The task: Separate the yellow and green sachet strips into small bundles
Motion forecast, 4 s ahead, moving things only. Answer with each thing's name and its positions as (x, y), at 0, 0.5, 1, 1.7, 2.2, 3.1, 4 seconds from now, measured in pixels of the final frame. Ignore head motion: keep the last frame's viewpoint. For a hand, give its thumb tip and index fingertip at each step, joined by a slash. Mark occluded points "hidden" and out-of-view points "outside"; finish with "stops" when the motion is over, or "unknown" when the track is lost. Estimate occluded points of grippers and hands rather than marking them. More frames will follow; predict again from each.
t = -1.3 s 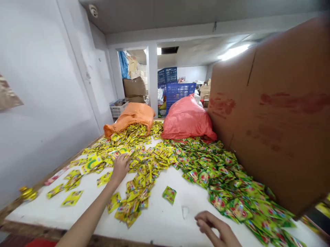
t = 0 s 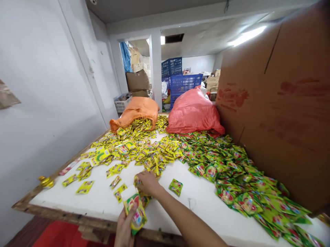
green and yellow printed pouch: (136, 212) (139, 210) (139, 211) (168, 209) (172, 216) (178, 217) (180, 216)
small bunch of yellow sachets: hidden hidden (163, 187) (179, 200) (189, 219) (186, 202) hidden
left hand: (138, 203)/(134, 196) (143, 201)/(141, 195) (143, 201)/(141, 196) (174, 201)/(175, 197) (180, 216)/(179, 209) (188, 221)/(186, 218) (187, 211)/(182, 201)
right hand: (137, 184)/(138, 179) (165, 174)/(161, 176) (164, 191)/(164, 190) (180, 204)/(177, 196) (194, 211)/(190, 206) (191, 193)/(184, 195) (184, 203)/(183, 203)

